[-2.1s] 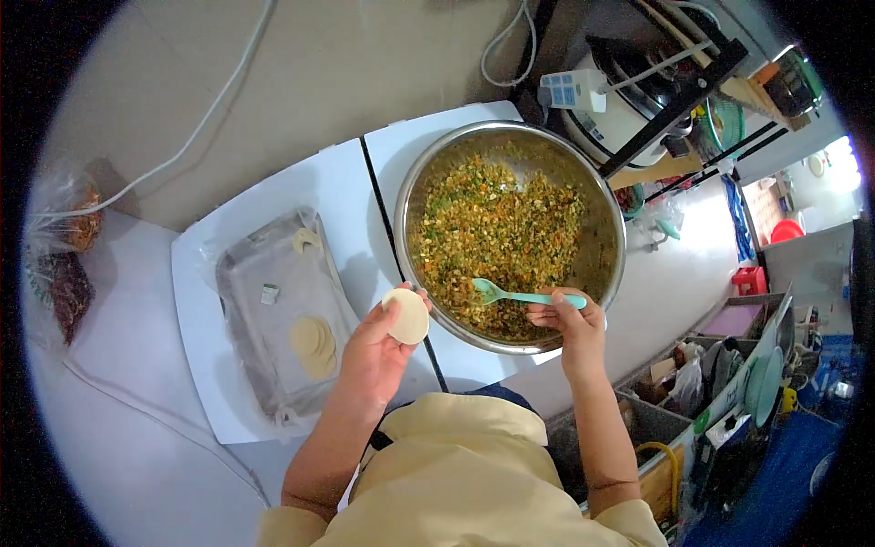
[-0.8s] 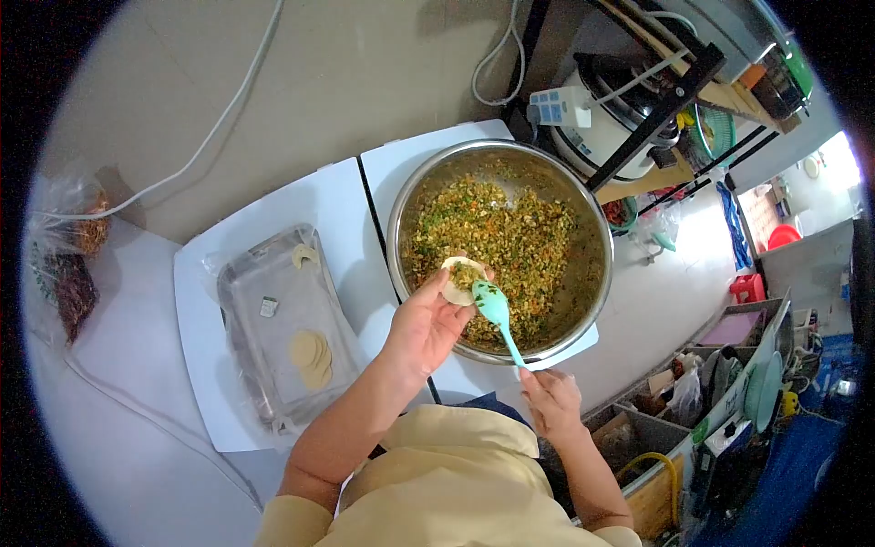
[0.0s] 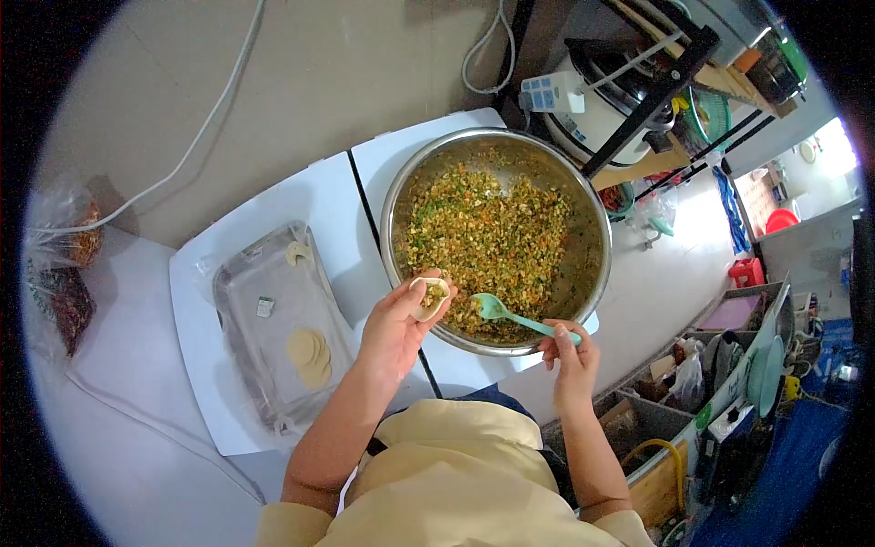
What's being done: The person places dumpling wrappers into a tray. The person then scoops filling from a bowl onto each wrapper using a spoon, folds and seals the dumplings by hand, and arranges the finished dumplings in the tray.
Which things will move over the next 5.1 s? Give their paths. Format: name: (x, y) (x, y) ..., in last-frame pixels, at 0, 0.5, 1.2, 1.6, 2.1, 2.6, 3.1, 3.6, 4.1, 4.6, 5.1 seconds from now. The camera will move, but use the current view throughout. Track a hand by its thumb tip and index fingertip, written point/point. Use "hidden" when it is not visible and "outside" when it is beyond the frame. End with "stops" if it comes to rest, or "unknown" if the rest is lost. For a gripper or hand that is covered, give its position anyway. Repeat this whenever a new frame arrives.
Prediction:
mint green plastic spoon: (524, 321) (539, 326) (536, 317) (514, 328) (519, 299) stops
round dumpling wrapper: (428, 298) (467, 307) (466, 310) (474, 315) (493, 328) (500, 341) (501, 323) (512, 327) (507, 331) (505, 326) (507, 321)
left hand: (420, 283)/(438, 274) (455, 289)/(475, 285) (464, 293)/(478, 283) (473, 300)/(488, 290) (495, 341)/(511, 310) (506, 365)/(520, 317) (504, 345)/(509, 301) (518, 342)/(527, 306) (516, 340)/(524, 309) (507, 336)/(517, 307) (500, 324)/(512, 305)
right hand: (558, 327)/(545, 326) (588, 347)/(570, 337) (572, 329)/(566, 322) (519, 363)/(517, 345) (506, 354)/(511, 341) (512, 361)/(520, 342) (520, 344)/(537, 311) (523, 339)/(530, 325) (518, 341)/(529, 327) (515, 332)/(532, 318) (524, 329)/(532, 301)

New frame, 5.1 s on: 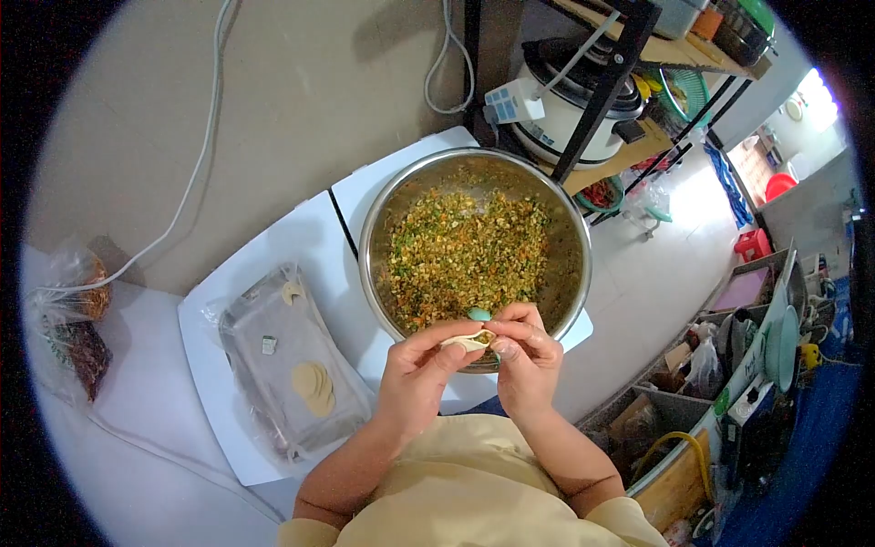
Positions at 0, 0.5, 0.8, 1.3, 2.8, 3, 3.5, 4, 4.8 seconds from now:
left hand: (459, 346)/(474, 326) (461, 347)/(474, 325) (456, 345)/(471, 328) (460, 346)/(468, 330) (474, 358)/(462, 321) (475, 355)/(466, 313) (470, 345)/(463, 304) (466, 337)/(461, 285) (487, 348)/(492, 327)
right hand: (486, 347)/(491, 320) (482, 350)/(486, 335) (486, 344)/(490, 324) (486, 335)/(488, 324) (477, 346)/(474, 330) (479, 344)/(476, 331) (474, 340)/(472, 332) (471, 329)/(472, 322) (487, 344)/(481, 324)

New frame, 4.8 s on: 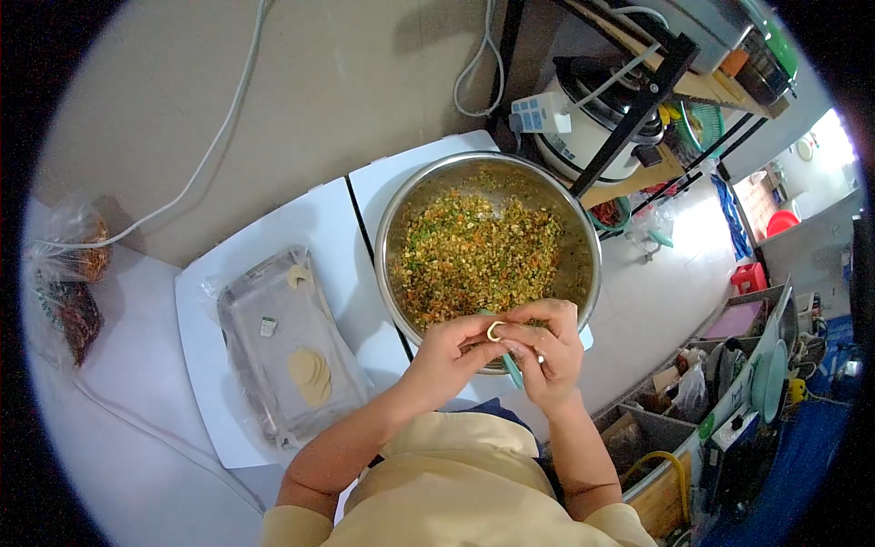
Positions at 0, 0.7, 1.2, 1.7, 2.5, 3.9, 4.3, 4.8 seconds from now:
round dumpling wrapper: (495, 332) (492, 341) (498, 356) (495, 359) (480, 347) (448, 340) (421, 346) (372, 351)
left hand: (504, 349)/(509, 329) (504, 357)/(510, 339) (501, 360)/(513, 355) (499, 361)/(509, 359) (487, 356)/(494, 347) (449, 346)/(456, 333) (418, 350)/(422, 334) (376, 364)/(372, 325)
right hand: (506, 344)/(503, 324) (503, 341)/(504, 330) (503, 343)/(503, 336) (496, 343)/(490, 330) (486, 335)/(473, 326) (475, 351)/(475, 366) (457, 356)/(452, 372) (374, 353)/(369, 338)

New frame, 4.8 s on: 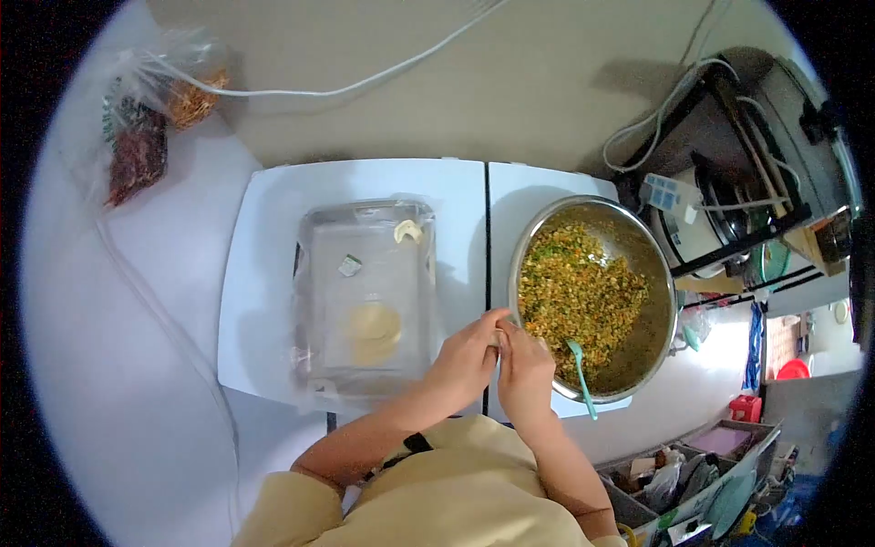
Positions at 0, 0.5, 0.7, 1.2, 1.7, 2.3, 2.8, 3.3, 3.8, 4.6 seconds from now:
mint green plastic spoon: (582, 379) (582, 379) (579, 369) (583, 377) (583, 377) (583, 374) (599, 341) (601, 335) (622, 359) (622, 359)
round dumpling wrapper: (498, 339) (399, 252) (406, 245) stops
round dumpling wrapper: (370, 324) (370, 324) (370, 324) (370, 324) (380, 320) (381, 319) (444, 336) (504, 328) (579, 332) (584, 326)
left hand: (491, 352)/(506, 315) (396, 255)/(398, 245) (400, 247)/(398, 239) (379, 258)/(374, 254) (370, 310)/(360, 304) (365, 323)/(365, 318) (401, 312)/(418, 305) (469, 311)/(491, 304) (561, 311)/(577, 314) (568, 306)/(583, 307)
right hand: (500, 342)/(502, 327) (516, 386)/(521, 351) (576, 382)/(576, 361) (643, 390)/(635, 382) (634, 396)/(627, 392) (589, 410)/(592, 386) (624, 350)/(613, 346) (631, 339)/(614, 336) (650, 378)/(638, 365) (649, 393)/(639, 376)

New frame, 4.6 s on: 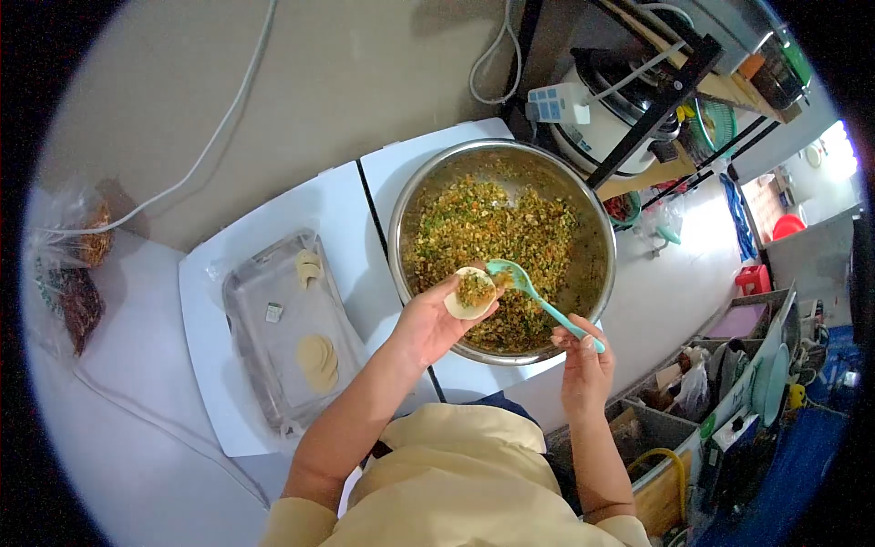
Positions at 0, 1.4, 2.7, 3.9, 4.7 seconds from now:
round dumpling wrapper: (470, 293) (473, 293) (507, 347) (531, 341) (563, 333)
left hand: (455, 275)/(479, 267) (458, 274)/(481, 266) (509, 375)/(523, 317) (512, 346)/(525, 318) (517, 336)/(530, 320)
right hand: (587, 336)/(571, 319) (566, 358)/(566, 345) (512, 363)/(513, 342) (522, 343)/(540, 326) (543, 336)/(547, 311)

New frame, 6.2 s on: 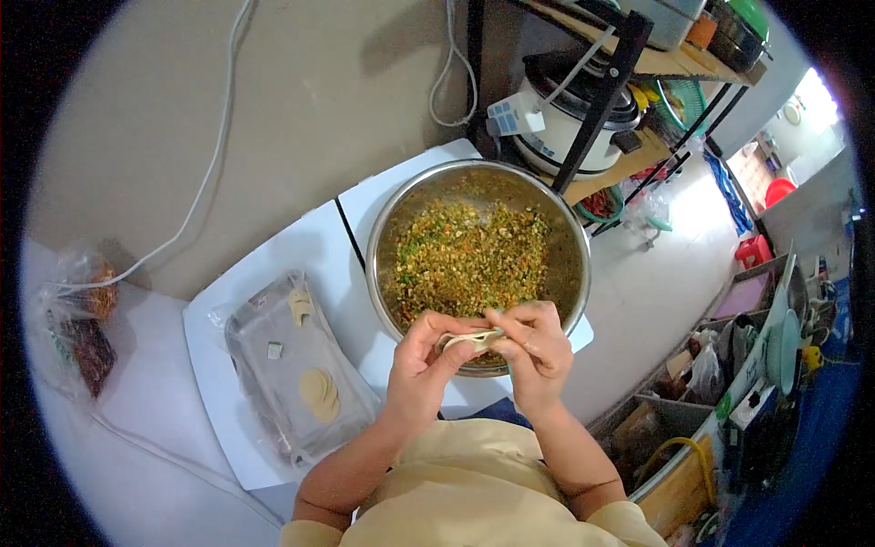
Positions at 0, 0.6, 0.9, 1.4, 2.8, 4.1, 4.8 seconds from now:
round dumpling wrapper: (473, 341) (474, 348) (468, 342) (465, 349) (480, 341) (482, 348) (485, 362)
left hand: (472, 345)/(468, 334) (482, 351)/(472, 337) (483, 350)/(469, 314) (484, 353)/(472, 307) (494, 356)/(499, 343) (491, 354)/(498, 343) (488, 353)/(497, 350)

